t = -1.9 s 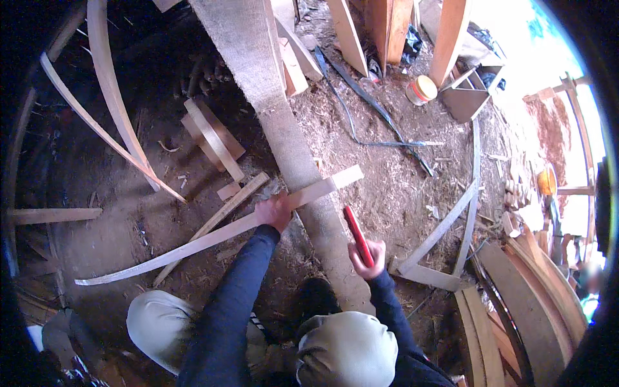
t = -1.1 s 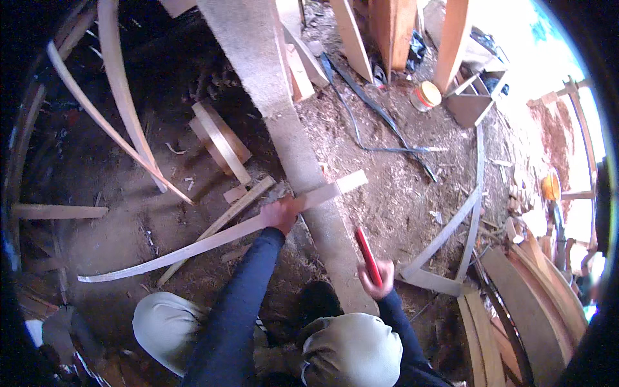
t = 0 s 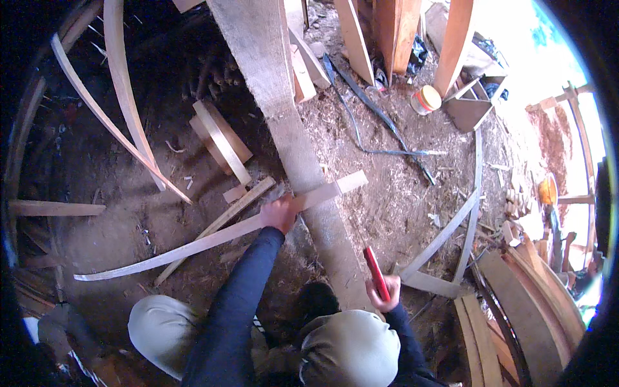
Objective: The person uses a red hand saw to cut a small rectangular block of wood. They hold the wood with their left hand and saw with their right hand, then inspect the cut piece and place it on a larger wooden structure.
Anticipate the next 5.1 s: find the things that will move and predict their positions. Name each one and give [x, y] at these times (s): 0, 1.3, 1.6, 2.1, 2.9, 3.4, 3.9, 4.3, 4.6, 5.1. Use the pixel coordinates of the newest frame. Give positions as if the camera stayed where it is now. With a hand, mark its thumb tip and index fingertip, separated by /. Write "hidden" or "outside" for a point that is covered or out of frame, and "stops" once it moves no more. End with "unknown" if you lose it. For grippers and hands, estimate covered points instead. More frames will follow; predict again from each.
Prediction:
red-handled hand saw: [372, 262] [356, 228] [355, 227] [368, 255] [362, 251] [357, 227] [365, 260] [363, 255] [364, 258] [365, 251]
right hand: [369, 283]/[372, 287] [354, 256]/[361, 262] [356, 255]/[360, 259] [365, 279]/[369, 281] [362, 280]/[368, 284] [359, 262]/[362, 263] [365, 289]/[368, 289] [360, 279]/[363, 281] [362, 284]/[368, 289] [362, 280]/[364, 279]

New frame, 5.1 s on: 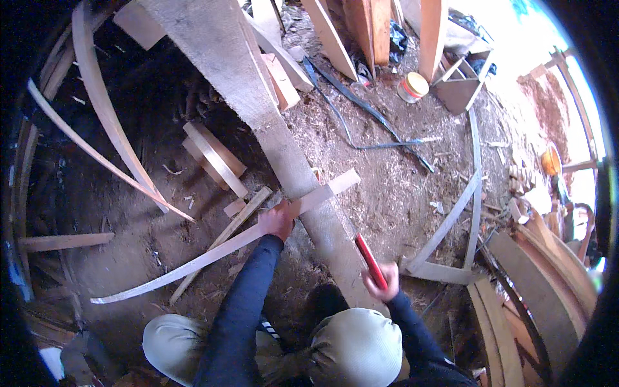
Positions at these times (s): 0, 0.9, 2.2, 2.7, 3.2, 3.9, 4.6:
red-handled hand saw: [365, 249] [350, 221] [364, 247] [344, 218] [365, 252] stops
right hand: [365, 278]/[367, 276] [352, 250]/[357, 253] [365, 274]/[372, 278] [349, 251]/[352, 251] [364, 275]/[370, 282] [360, 276]/[366, 281] [366, 273]/[373, 280]

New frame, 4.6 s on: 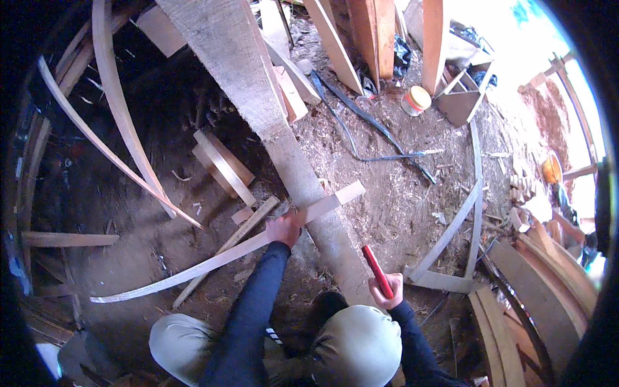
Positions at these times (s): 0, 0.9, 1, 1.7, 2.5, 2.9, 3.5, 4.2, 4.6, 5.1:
red-handled hand saw: [371, 259] [353, 230] [355, 233] [357, 236] [368, 257] [375, 267] [369, 257] [356, 230] [356, 238] [366, 254]
right hand: [371, 279]/[377, 285] [359, 262]/[363, 265] [357, 259]/[362, 262] [359, 263]/[364, 266] [369, 282]/[372, 284] [372, 283]/[375, 285] [367, 280]/[370, 282] [357, 258]/[361, 263] [356, 265]/[360, 268] [363, 276]/[368, 279]

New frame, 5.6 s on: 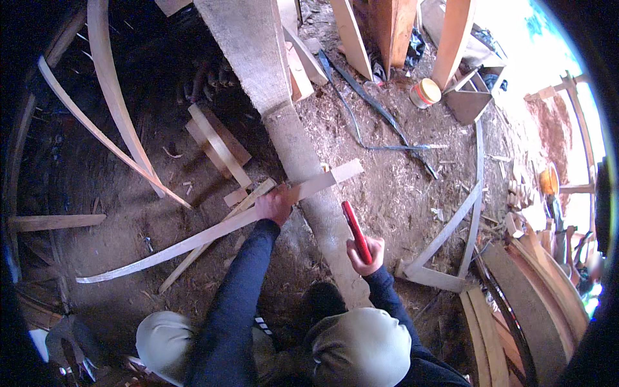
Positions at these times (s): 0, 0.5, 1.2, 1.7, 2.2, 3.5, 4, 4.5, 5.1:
red-handled hand saw: [351, 219] [371, 255] [371, 258] [361, 237] [354, 229] [354, 219] [362, 238] [363, 244] [366, 251]
right hand: [351, 247]/[354, 248] [366, 277]/[370, 283] [368, 283]/[371, 284] [357, 265]/[360, 263] [354, 260]/[358, 259] [352, 248]/[359, 253] [359, 264]/[364, 269] [361, 270]/[363, 270] [362, 277]/[368, 281]

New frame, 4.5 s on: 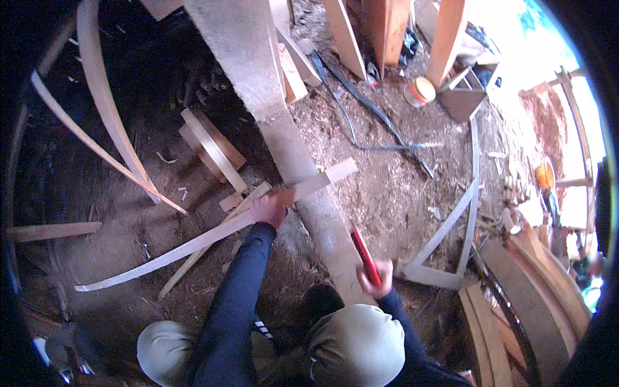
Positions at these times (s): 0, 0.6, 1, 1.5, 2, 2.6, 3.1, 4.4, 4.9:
red-handled hand saw: [361, 246] [364, 253] [367, 259] [350, 223] [365, 251] [347, 221] [368, 254] [365, 248] [363, 244]
right hand: [359, 271]/[362, 272] [360, 278]/[367, 283] [365, 279]/[370, 286] [350, 250]/[355, 253] [364, 279]/[366, 281] [347, 252]/[350, 254] [366, 278]/[367, 280] [364, 271]/[365, 275] [362, 271]/[363, 273]

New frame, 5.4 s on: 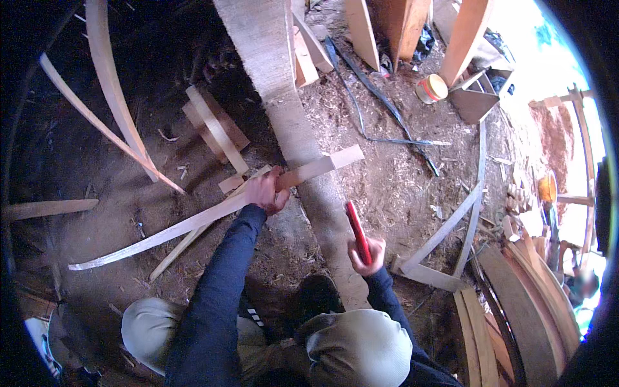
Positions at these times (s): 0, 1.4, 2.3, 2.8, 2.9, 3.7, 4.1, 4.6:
red-handled hand saw: [355, 221] [363, 239] [351, 208] [357, 224] [358, 231] [362, 233] [352, 206] [366, 256]
left hand: [288, 185]/[279, 175] [281, 167]/[273, 181] [283, 176]/[275, 185] [287, 183]/[280, 192] [288, 187]/[279, 189] [289, 181]/[283, 189] [289, 187]/[281, 196] [288, 182]/[281, 193]
right hand: [351, 248]/[354, 250] [360, 262]/[365, 267] [349, 235]/[355, 243] [352, 251]/[355, 257] [351, 256]/[355, 262] [357, 259]/[358, 262] [348, 238]/[351, 243] [358, 279]/[360, 282]

